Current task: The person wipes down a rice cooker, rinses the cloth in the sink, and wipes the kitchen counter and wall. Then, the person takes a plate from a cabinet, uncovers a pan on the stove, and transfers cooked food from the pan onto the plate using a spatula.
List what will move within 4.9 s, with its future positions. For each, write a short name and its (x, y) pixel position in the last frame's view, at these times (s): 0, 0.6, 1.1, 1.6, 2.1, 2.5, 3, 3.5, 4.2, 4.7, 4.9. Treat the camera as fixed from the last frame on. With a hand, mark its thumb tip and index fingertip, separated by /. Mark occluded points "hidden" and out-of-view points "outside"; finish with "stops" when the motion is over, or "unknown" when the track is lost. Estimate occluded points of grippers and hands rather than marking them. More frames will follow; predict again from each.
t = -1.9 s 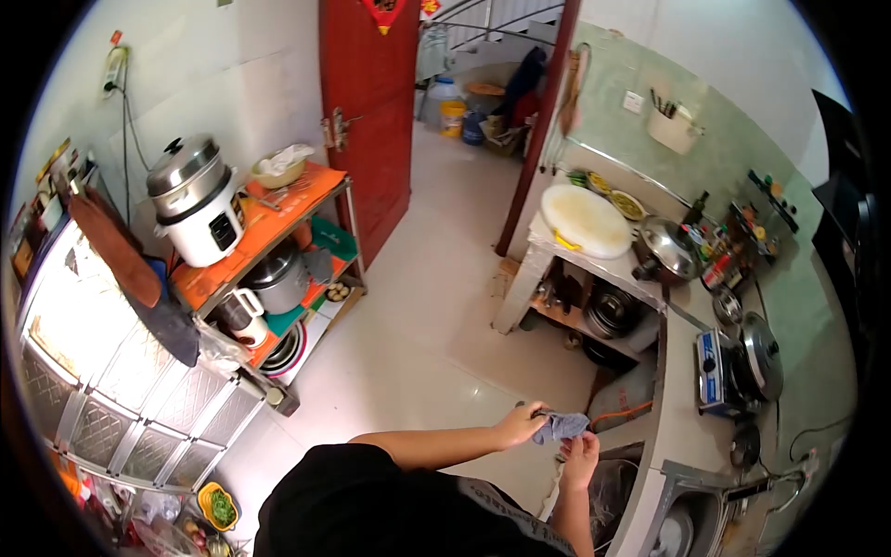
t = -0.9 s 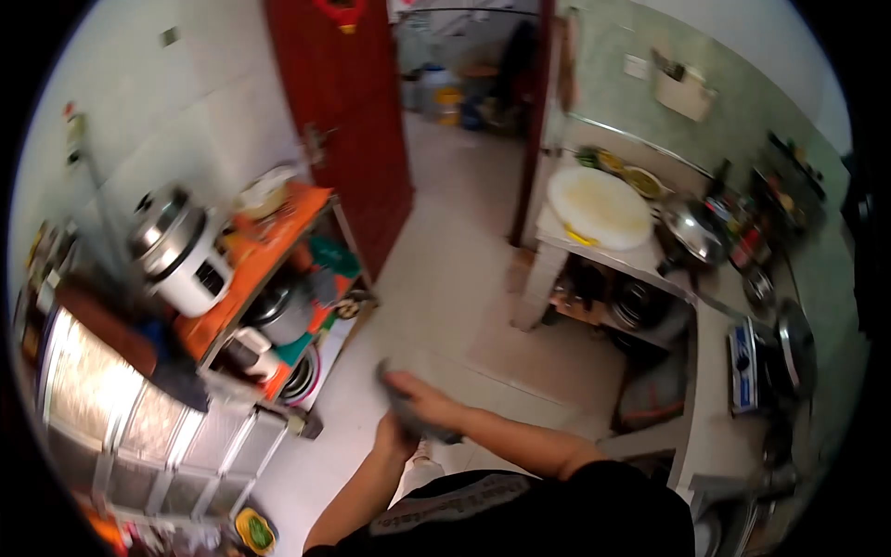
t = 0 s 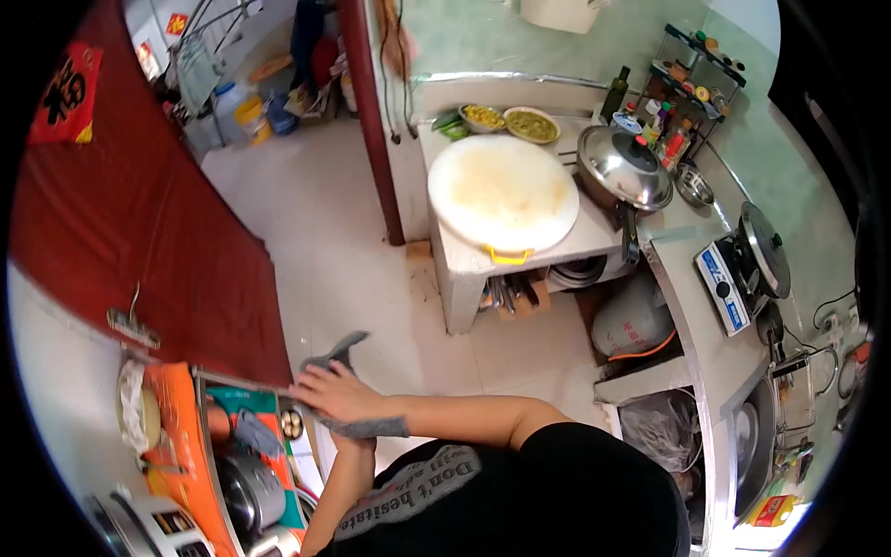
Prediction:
gray cleaning cloth: (348, 390) (257, 270) (269, 175) (297, 73) outside outside outside outside outside outside (371, 16)
left hand: (339, 387)/(345, 372) (247, 253)/(252, 263) (269, 159)/(269, 169) (318, 70)/(304, 61) outside outside outside outside outside (348, 1)/outside (357, 17)/outside
right hand: (319, 410)/(297, 388) (370, 130)/(380, 115) (479, 10)/(499, 12) outside outside outside (452, 18)/(467, 8) (439, 26)/(448, 18) (339, 37)/(340, 24) (354, 19)/(354, 15) (377, 10)/(367, 6)

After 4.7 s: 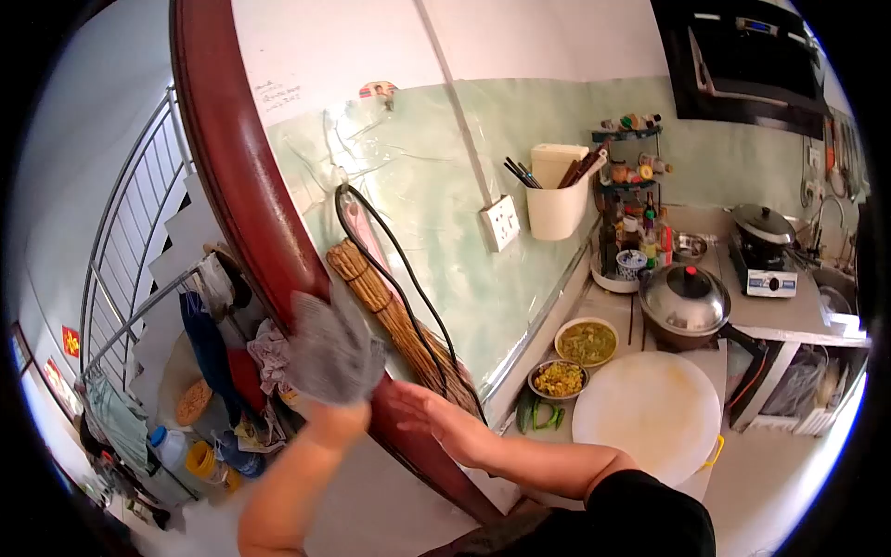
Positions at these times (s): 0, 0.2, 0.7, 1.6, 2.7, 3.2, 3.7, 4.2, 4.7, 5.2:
gray cleaning cloth: (334, 348) (474, 394) (461, 212) (462, 172) (447, 171) (431, 161) (387, 140) (374, 148) (450, 248) (522, 316)
left hand: (358, 369)/(346, 328) (452, 412)/(472, 366) (298, 259)/(269, 215) unknown
right hand: (421, 409)/(394, 393) (457, 371)/(413, 367) (437, 209)/(451, 172) (453, 154)/(459, 130) (420, 171)/(434, 145) (405, 165)/(415, 134) (370, 160)/(358, 132) (361, 166)/(350, 138) (434, 266)/(441, 234) (515, 302)/(526, 298)

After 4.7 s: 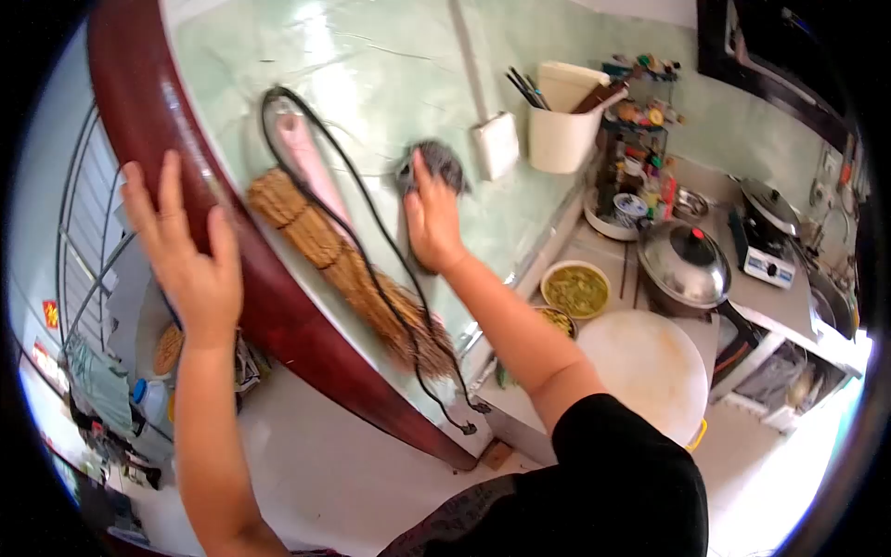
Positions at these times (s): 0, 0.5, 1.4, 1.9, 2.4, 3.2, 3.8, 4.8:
gray cleaning cloth: (432, 174) (511, 257) (495, 315) (471, 353) (533, 388) (578, 400) (626, 394) (653, 441)
steel bowl of scrambled eggs: (555, 322) (555, 322) (555, 322) (555, 322) (544, 333) (586, 348) (650, 337) (648, 337)
left hand: (207, 205)/(175, 150) (217, 200)/(195, 146) (216, 207)/(195, 159) (214, 212)/(188, 168) (208, 209)/(188, 170) (221, 220)/(178, 172) (267, 311)/(236, 278) (556, 311)/(555, 309)
right hand: (409, 197)/(420, 156) (504, 240)/(515, 236) (488, 312)/(496, 305) (475, 371)/(466, 359) (545, 355)/(533, 363) (593, 371)/(579, 372) (635, 361)/(622, 374) (668, 414)/(658, 420)

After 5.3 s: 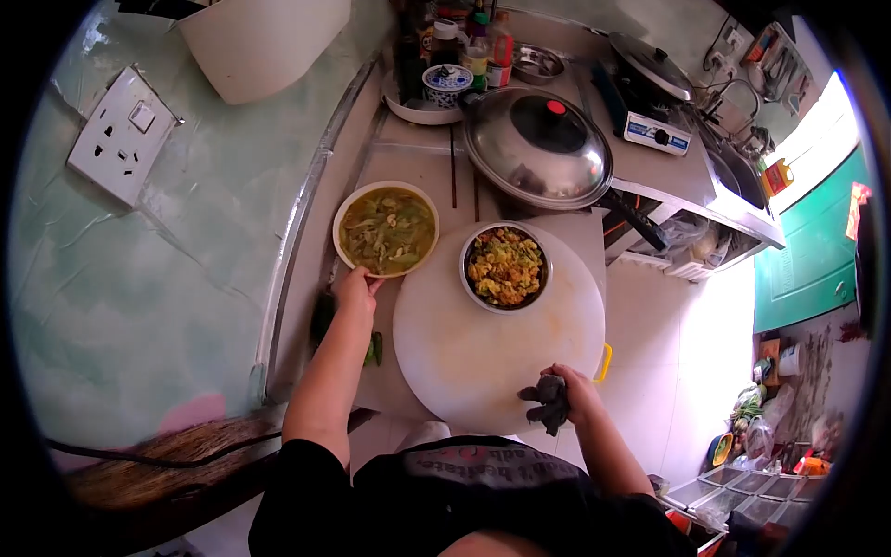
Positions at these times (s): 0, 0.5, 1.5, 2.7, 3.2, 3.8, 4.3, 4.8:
gray cleaning cloth: (547, 402) (558, 399) (444, 483) hidden (598, 496) (735, 455) (749, 431) (764, 397)
cream bowl of green vegetable soup: (386, 230) (416, 317) (451, 351) (451, 351) (451, 351) hidden hidden hidden
left hand: (364, 267)/(365, 264) (384, 366)/(382, 352) (412, 473)/(433, 448) unknown
right hand: (557, 365)/(545, 373) (568, 362)/(555, 369) (462, 474)/(440, 465) (443, 506)/(433, 501) (645, 492)/(640, 486) (735, 450)/(731, 441) (762, 458)/(763, 455) unknown

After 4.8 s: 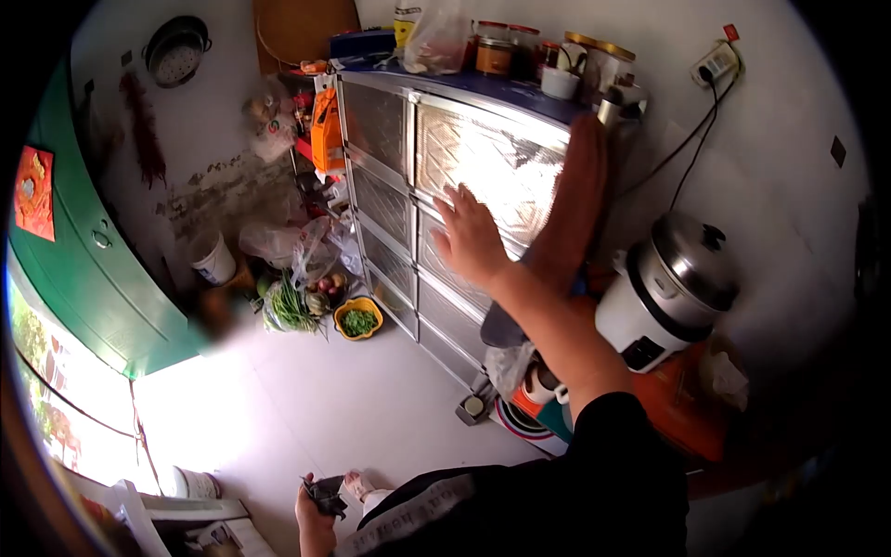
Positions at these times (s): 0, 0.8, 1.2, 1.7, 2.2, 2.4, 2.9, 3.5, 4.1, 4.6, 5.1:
gray cleaning cloth: (326, 496) (277, 352) (311, 281) (330, 271) (344, 251) (345, 249) (443, 190) hidden hidden (441, 184) (383, 212)
metal mesh cabinet door: (487, 178) (515, 227) (536, 314) (566, 326) stops
white plate with pink flowers: hidden hidden hidden hidden hidden hidden hidden hidden hidden (485, 162) (430, 190)
left hand: (302, 481)/(307, 473) (271, 337)/(277, 333) (317, 260)/(324, 270) (339, 260)/(353, 260) (353, 239)/(365, 238) (354, 237)/(366, 234) (459, 171)/(471, 174) unknown
right hand: (437, 231)/(439, 199) (365, 140)/(379, 113) (352, 237)/(399, 214) (382, 241)/(396, 231) (524, 165)/(530, 173) (567, 162)/(566, 173) (578, 153)/(578, 158) (610, 158)/(607, 155) (610, 155)/(607, 153) (596, 163)/(594, 168) (545, 165)/(556, 172)

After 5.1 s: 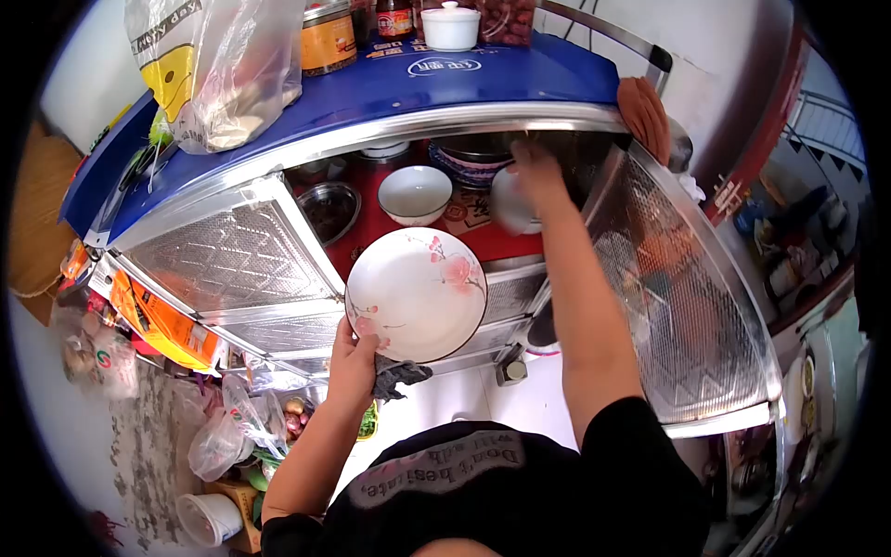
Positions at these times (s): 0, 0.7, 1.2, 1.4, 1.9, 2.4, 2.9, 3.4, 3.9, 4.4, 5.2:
gray cleaning cloth: (400, 377) (468, 477) (654, 482) (644, 458) (638, 486) (743, 518) (767, 510) (792, 489) hidden hidden (785, 504)
metal mesh cabinet door: (682, 292) (682, 292) (667, 311) (626, 291) hidden hidden hidden hidden hidden hidden hidden
white plate with pink flowers: (415, 294) (550, 499) hidden hidden outside (753, 528) (776, 513) hidden hidden hidden hidden
left hand: (380, 337)/(372, 306) (494, 462)/(513, 435) (687, 463)/(693, 419) (666, 443)/(664, 403) (664, 468)/(658, 462) (755, 514)/(751, 516) (778, 501)/(774, 503) (799, 485)/(795, 487) unknown
right hand: (512, 149)/(514, 146) (557, 528)/(561, 514) outside outside outside (743, 547)/(741, 544) unknown

